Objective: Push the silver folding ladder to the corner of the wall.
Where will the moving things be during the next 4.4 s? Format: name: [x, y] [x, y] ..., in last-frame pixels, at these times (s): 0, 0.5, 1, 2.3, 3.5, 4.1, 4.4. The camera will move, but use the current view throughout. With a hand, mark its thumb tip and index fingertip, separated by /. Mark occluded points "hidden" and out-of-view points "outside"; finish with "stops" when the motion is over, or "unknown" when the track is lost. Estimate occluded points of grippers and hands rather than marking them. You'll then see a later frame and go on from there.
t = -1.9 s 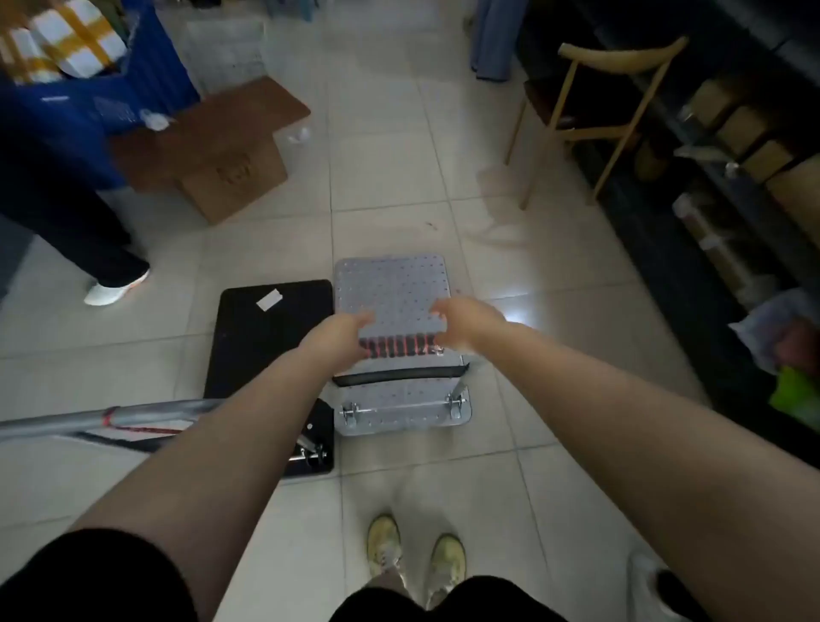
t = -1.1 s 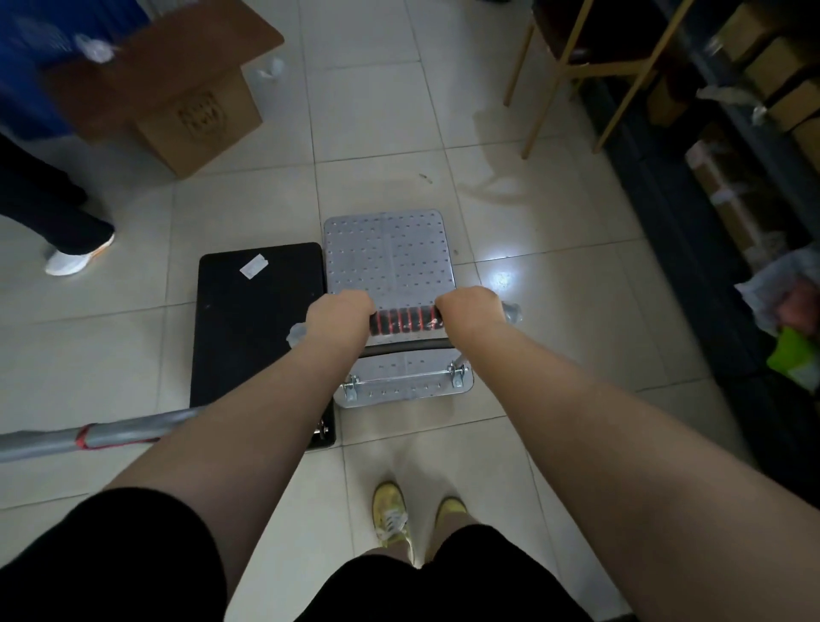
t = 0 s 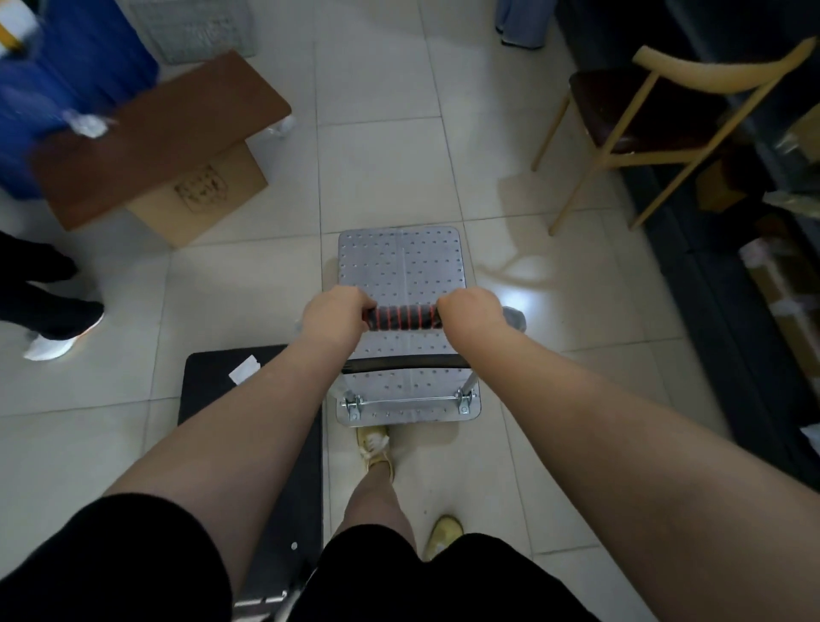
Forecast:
silver folding platform cart: [406, 327] [390, 201] [396, 113] outside outside outside outside
left hand: [363, 319]/[370, 313] [349, 158]/[356, 162] [357, 38]/[365, 41] outside outside outside outside
right hand: [459, 322]/[452, 315] [432, 165]/[425, 160] [429, 42]/[422, 45] outside outside outside outside

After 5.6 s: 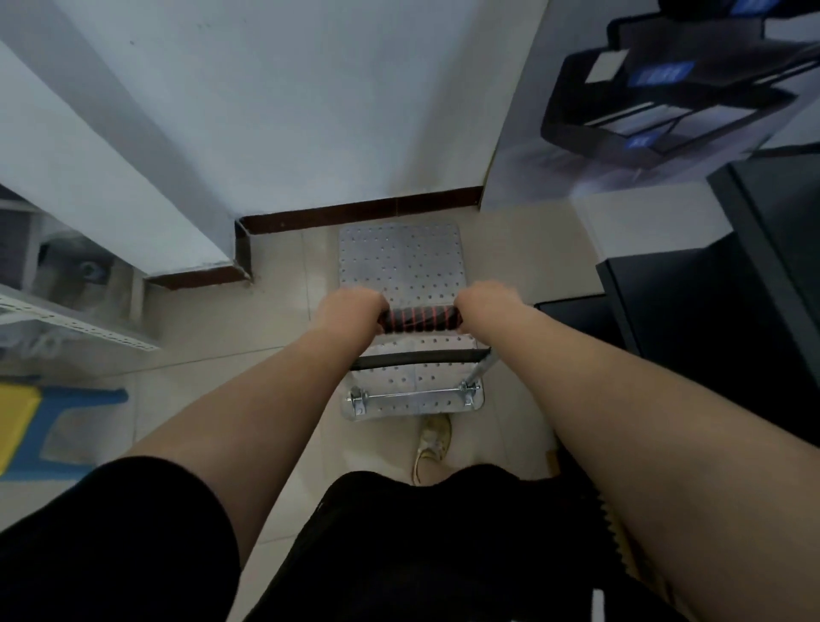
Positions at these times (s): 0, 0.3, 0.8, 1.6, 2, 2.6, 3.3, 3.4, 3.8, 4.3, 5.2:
silver folding platform cart: [409, 322] [411, 300] [412, 294] [408, 314] stops
left hand: [375, 323]/[381, 318] [389, 280]/[393, 280] [399, 259]/[400, 258] [268, 263]/[227, 251] outside unknown
right hand: [470, 316]/[469, 312] [481, 271]/[477, 266] [485, 250]/[481, 243] [341, 238]/[332, 196] [7, 419]/outside unknown

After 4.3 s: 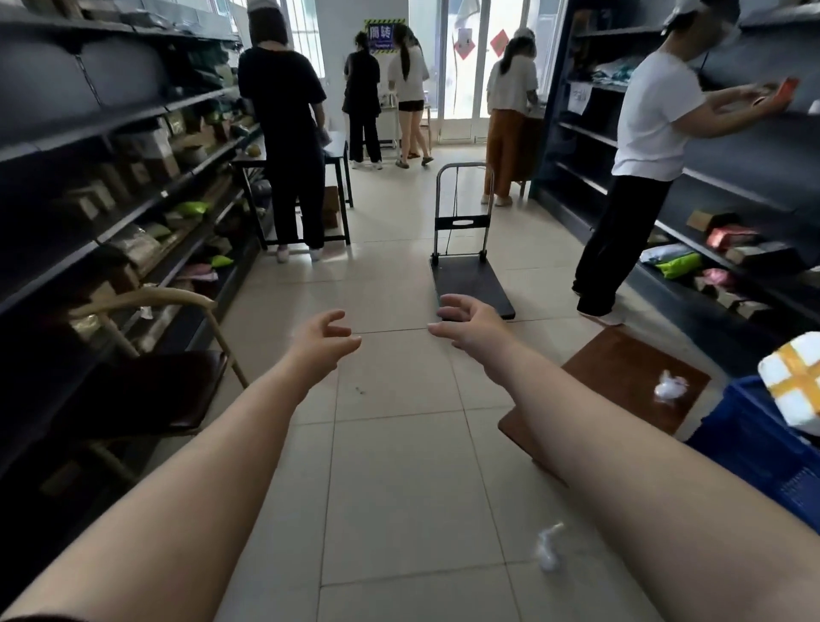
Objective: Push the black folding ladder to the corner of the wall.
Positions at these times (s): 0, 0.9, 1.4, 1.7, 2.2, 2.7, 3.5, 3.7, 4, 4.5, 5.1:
left hand: [359, 334]/[346, 309] [364, 188]/[358, 184] [374, 164]/[370, 162] [373, 155]/[371, 152] [380, 142]/[379, 141] [396, 130]/[397, 128] [451, 122]/[458, 122] [468, 121]/[476, 120] [486, 125]/[495, 126] [491, 136]/[499, 139] [477, 158]/[480, 162]
right hand: [428, 327]/[437, 300] [395, 187]/[400, 182] [397, 164]/[400, 162] [390, 154]/[394, 152] [396, 142]/[399, 140] [411, 135]/[414, 134] [458, 130]/[467, 131] [472, 129]/[482, 130] [484, 131]/[488, 135] [482, 139]/[485, 142] [458, 159]/[461, 162]

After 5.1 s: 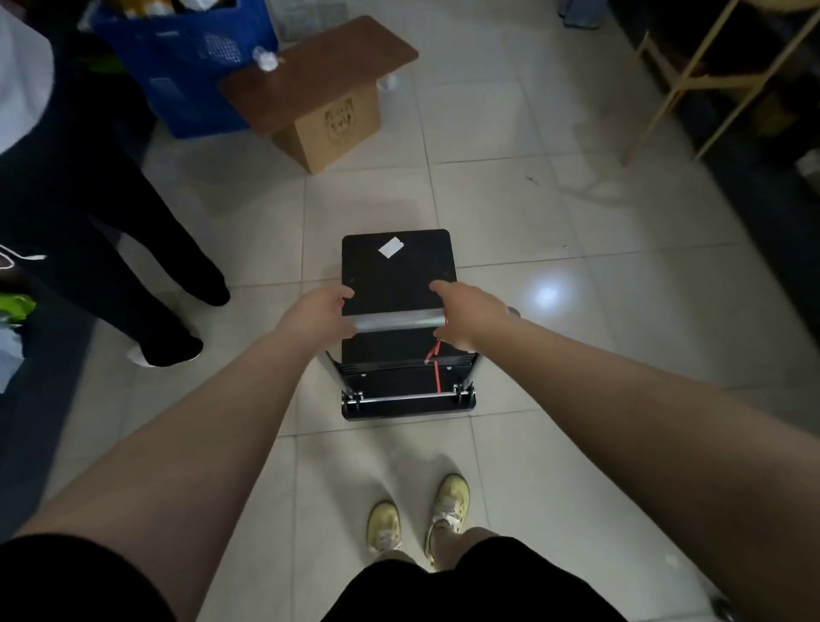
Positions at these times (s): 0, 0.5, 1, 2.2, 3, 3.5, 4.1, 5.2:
black folding platform cart: [402, 326] [412, 305] [431, 242] [465, 40] outside outside outside outside
left hand: [353, 327]/[350, 289] [372, 317]/[379, 300] [397, 242]/[404, 231] [440, 42]/[441, 43] outside outside outside outside
right hand: [443, 326]/[433, 283] [477, 316]/[470, 313] [491, 253]/[490, 257] [508, 52]/[505, 56] [503, 5]/[500, 11] outside outside outside

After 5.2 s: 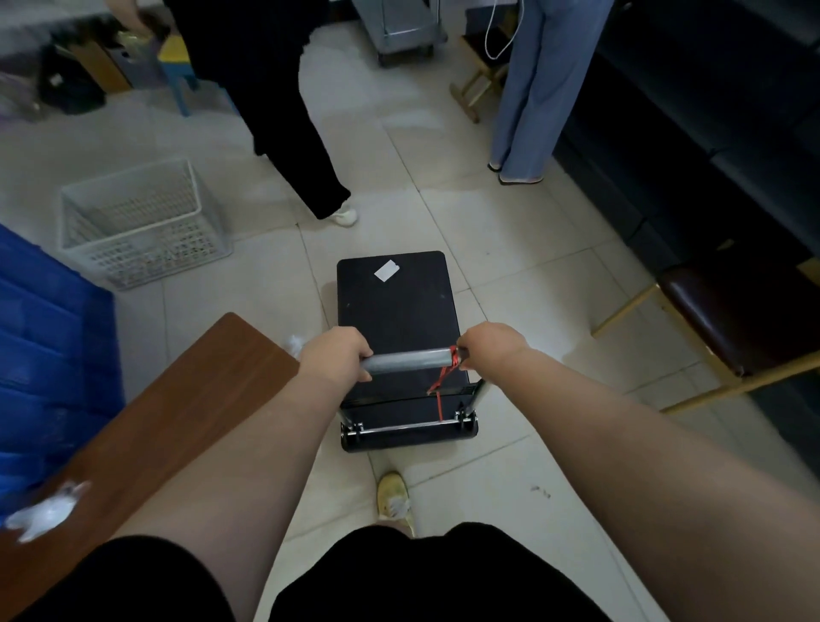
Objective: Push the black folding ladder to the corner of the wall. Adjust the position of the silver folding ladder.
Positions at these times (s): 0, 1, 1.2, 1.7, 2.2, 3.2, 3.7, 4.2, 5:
black folding platform cart: [402, 353] [392, 239] [387, 218] [374, 175] [363, 136] [343, 74] [336, 53] [336, 42] [336, 34]
left hand: [367, 373]/[368, 356] [360, 138]/[362, 135] [354, 106]/[353, 103] [328, 44]/[328, 45] outside outside outside outside outside
right hand: [473, 359]/[470, 362] [434, 137]/[432, 139] [423, 111]/[421, 110] [391, 49]/[389, 55] outside/[381, 3] outside outside outside outside

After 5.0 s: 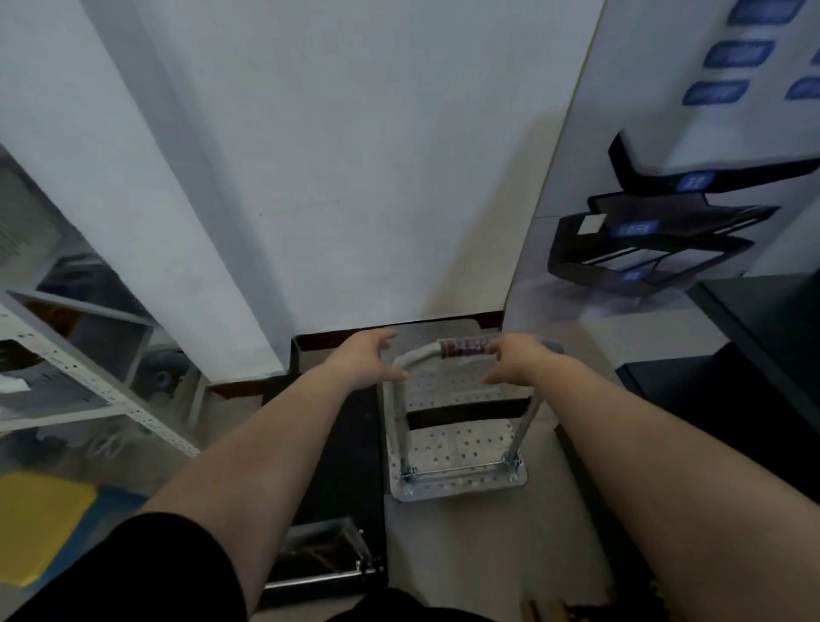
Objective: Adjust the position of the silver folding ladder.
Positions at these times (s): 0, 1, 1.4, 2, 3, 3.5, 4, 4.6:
silver folding platform cart: [451, 408] [447, 399] [456, 397] [494, 410] [514, 381] [515, 360] [519, 343] [534, 348]
left hand: [411, 377]/[395, 332] [451, 361]/[460, 353] [470, 391]/[479, 392] [521, 407]/[529, 401] [537, 360]/[543, 353] [531, 340]/[536, 332] [521, 333]/[526, 323] [459, 358]/[441, 324]
right hand: [482, 381]/[486, 354] [514, 360]/[511, 358] [539, 388]/[535, 382] [592, 402]/[587, 400] [602, 354]/[588, 351] [592, 332]/[580, 331] [584, 325]/[572, 316] [523, 346]/[509, 318]

